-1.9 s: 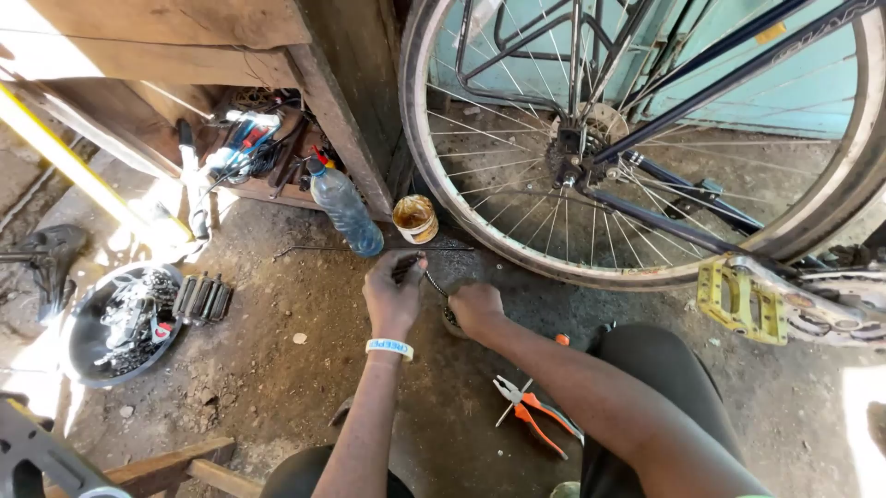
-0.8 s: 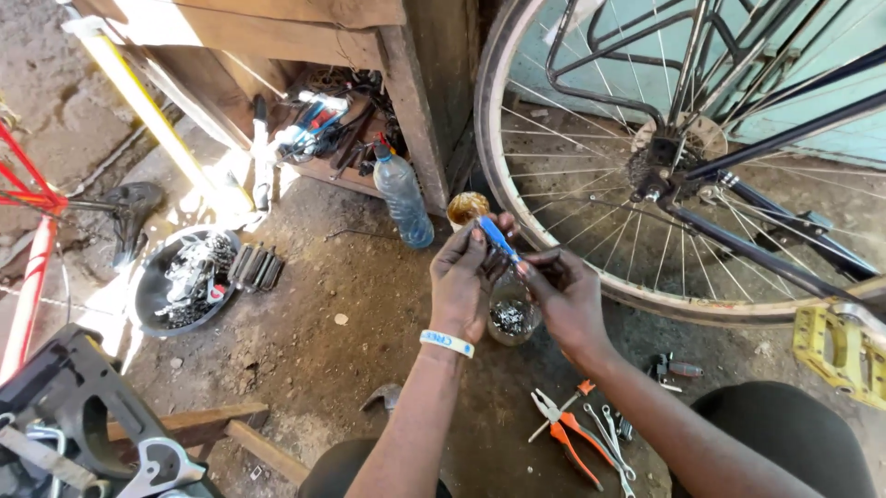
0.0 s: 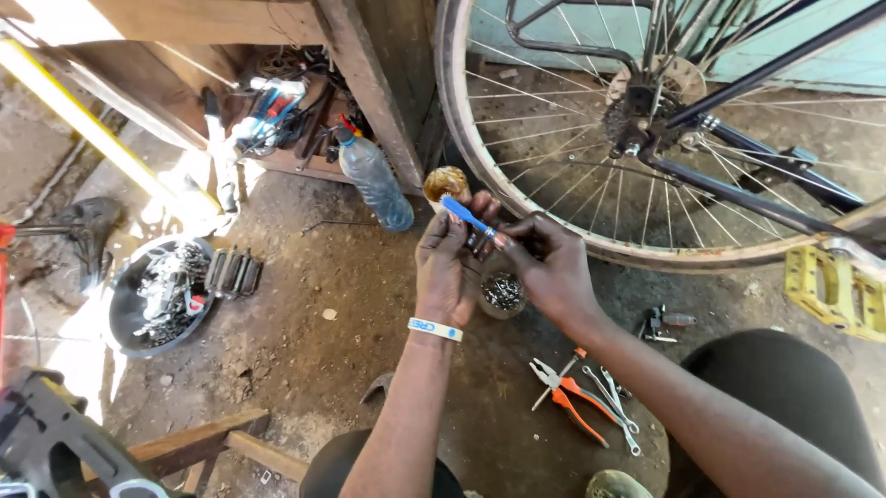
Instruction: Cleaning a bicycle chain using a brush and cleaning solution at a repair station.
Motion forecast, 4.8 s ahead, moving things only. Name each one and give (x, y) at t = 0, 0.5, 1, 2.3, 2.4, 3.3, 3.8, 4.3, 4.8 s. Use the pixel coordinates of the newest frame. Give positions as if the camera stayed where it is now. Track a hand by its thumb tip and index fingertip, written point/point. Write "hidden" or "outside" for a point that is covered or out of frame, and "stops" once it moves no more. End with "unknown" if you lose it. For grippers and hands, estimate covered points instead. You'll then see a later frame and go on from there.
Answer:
blue and white toothbrush: (493, 235) (512, 248) (499, 250) (505, 259) (498, 246) (524, 199) (524, 218) (519, 221) (511, 219)
bicycle chain: (479, 246) (465, 235) (457, 236) (469, 245) (482, 250) (493, 217) (490, 221) (499, 232) (483, 228)
left hand: (459, 213)/(465, 198) (436, 209)/(443, 191) (431, 211)/(437, 194) (428, 211)/(444, 198) (447, 213)/(465, 203) (434, 210)/(452, 205) (463, 211)/(459, 187) (474, 220)/(486, 205) (460, 203)/(466, 191)
right hand: (494, 239)/(501, 233) (518, 256)/(524, 251) (505, 257)/(511, 253) (512, 268)/(523, 265) (502, 253)/(513, 248) (488, 223)/(509, 218) (488, 231)/(507, 226) (485, 231)/(505, 226) (483, 239)/(498, 230)

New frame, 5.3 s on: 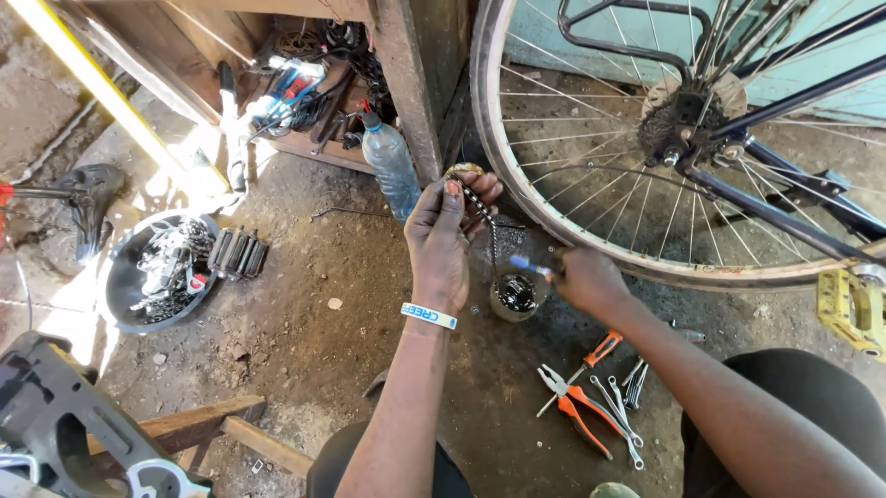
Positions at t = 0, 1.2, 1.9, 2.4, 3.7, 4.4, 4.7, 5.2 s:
blue and white toothbrush: (541, 270) (519, 295) (521, 238) (521, 243) (526, 234) (551, 211) (533, 233) (533, 248)
bicycle chain: (487, 220) (484, 245) (502, 252) (495, 246) (515, 254) (522, 226) (516, 235) (516, 248)
left hand: (455, 182)/(474, 175) (457, 212)/(474, 204) (482, 214)/(495, 200) (472, 210)/(482, 198) (495, 215)/(511, 206) (499, 208)/(509, 203) (486, 200)/(502, 192) (457, 203)/(471, 192)
right hand: (556, 285)/(563, 284) (529, 298)/(534, 294) (533, 249)/(535, 245) (531, 251)/(534, 256) (534, 246)/(534, 252) (525, 228)/(532, 229) (542, 236)/(543, 259) (544, 255)/(552, 260)

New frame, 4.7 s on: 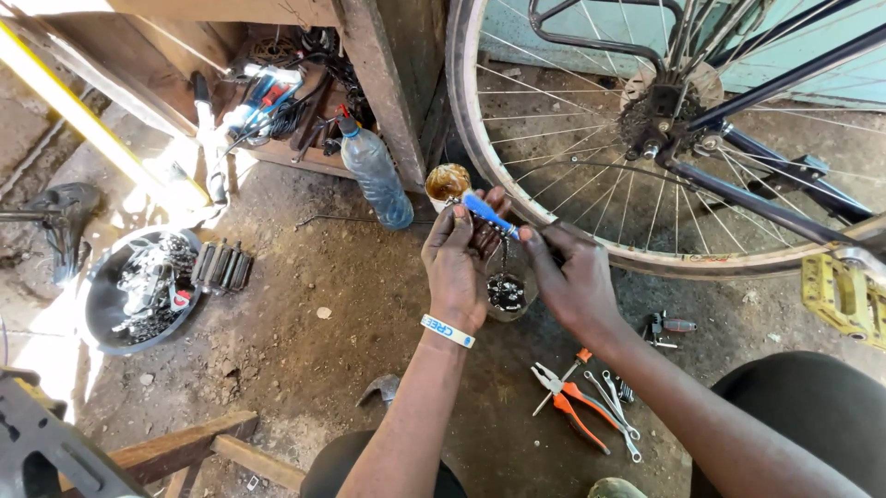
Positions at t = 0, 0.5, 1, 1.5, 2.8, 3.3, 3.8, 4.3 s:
blue and white toothbrush: (514, 232) (515, 247) (510, 239) (514, 241) (514, 276) (509, 247) (524, 255) (523, 235)
bicycle chain: (497, 235) (497, 249) (493, 253) (506, 257) (454, 224) (484, 239) (472, 222) (503, 235)
left hand: (464, 201)/(480, 192) (434, 205)/(448, 194) (454, 210)/(471, 197) (444, 200)/(463, 186) (398, 190)/(414, 179) (422, 192)/(436, 182) (414, 195)/(431, 187) (457, 201)/(474, 195)
right hand: (523, 236)/(525, 258) (527, 254)/(535, 258) (513, 247)/(528, 254) (523, 246)/(538, 253) (532, 280)/(531, 277) (525, 259)/(523, 256) (537, 262)/(540, 264) (510, 247)/(509, 245)

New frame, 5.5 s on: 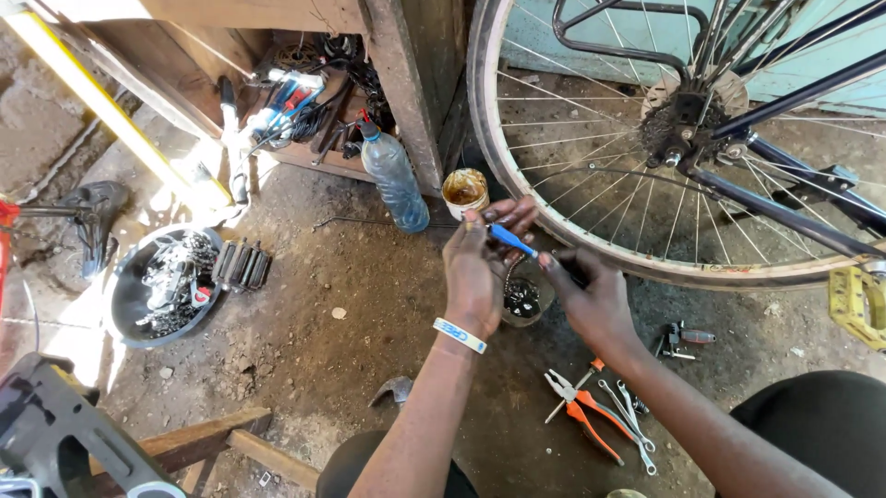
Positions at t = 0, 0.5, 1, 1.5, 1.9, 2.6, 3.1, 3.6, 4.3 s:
blue and white toothbrush: (533, 253) (526, 246) (520, 260) (533, 260) (549, 257) (484, 272) (474, 290) (475, 286) (491, 278)
bicycle chain: (509, 263) (520, 264) (501, 267) (521, 271) (523, 270) (443, 268) (439, 281) (436, 278) (457, 267)
open tub of grease: (465, 192) (465, 192) (465, 192) (465, 192) (465, 192) (465, 192) (464, 198) (443, 194) (462, 140)
left hand: (469, 210)/(508, 204) (466, 216)/(510, 202) (451, 223)/(495, 215) (491, 233)/(532, 226) (493, 242)/(523, 237) (459, 251)/(481, 247) (448, 273)/(467, 273) (449, 272)/(469, 268) (468, 261)/(488, 260)
right hand: (542, 261)/(546, 269) (532, 248)/(549, 254) (527, 266)/(542, 273) (543, 264)/(556, 273) (558, 265)/(562, 275) (512, 216)/(527, 199) (450, 216)/(491, 185) (447, 221)/(452, 164) (462, 174)/(498, 106)

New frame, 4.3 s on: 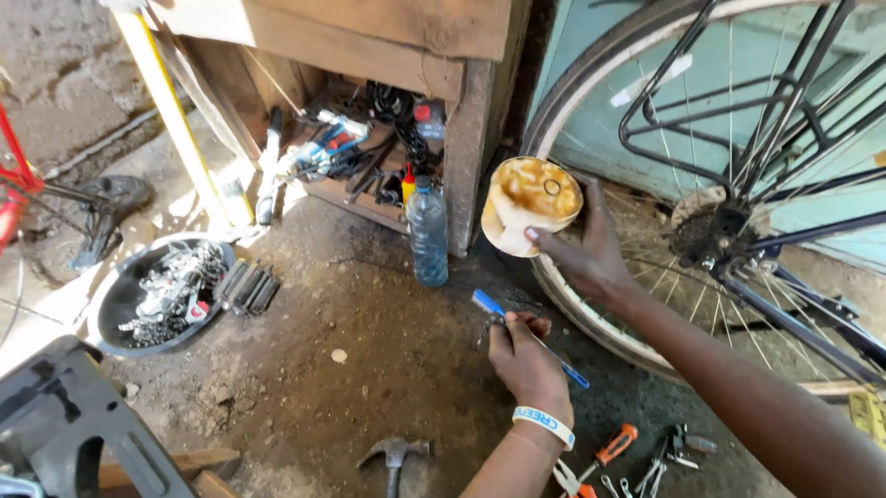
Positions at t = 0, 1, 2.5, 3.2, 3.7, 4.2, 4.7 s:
blue and white toothbrush: (532, 339) (521, 324) (524, 320) (511, 307) (541, 303) (571, 311) (561, 322)
bicycle chain: (498, 322) (486, 309) (490, 306) (480, 294) (530, 304) (548, 315) (557, 328)
open tub of grease: (532, 205) (491, 200) hidden outside hidden hidden hidden
left hand: (509, 319)/(532, 321) (493, 306)/(517, 307) (500, 295)/(521, 297) (490, 288)/(510, 288) (532, 278)/(554, 279) (527, 276)/(554, 271) (518, 269)/(559, 267)
right hand: (527, 234)/(563, 183) (486, 210)/(517, 180) unknown

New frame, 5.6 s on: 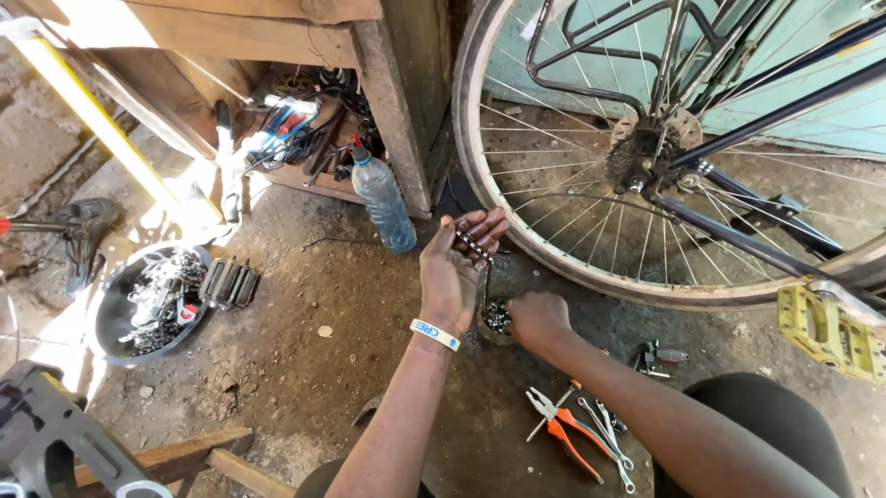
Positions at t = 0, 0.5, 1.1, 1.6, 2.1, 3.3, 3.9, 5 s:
blue and white toothbrush: (521, 266) (531, 264) (503, 269) (511, 272) (505, 257) (515, 261) stops
bicycle chain: (486, 257) (468, 255) (479, 266) (489, 269) (486, 254) (482, 268) (476, 260) (499, 266)
left hand: (450, 219)/(482, 213) (437, 218)/(465, 202) (440, 226)/(470, 221) (441, 223)/(474, 221) (441, 223)/(474, 215) (446, 227)/(482, 223) (433, 229)/(469, 222) (466, 231)/(508, 220)
right hand: (511, 326)/(522, 323) (540, 268)/(544, 265) (513, 280)/(512, 280) (527, 281)/(526, 284) (514, 266)/(510, 266) (527, 267)/(531, 273) (533, 269)/(536, 267) (523, 261)/(527, 271)

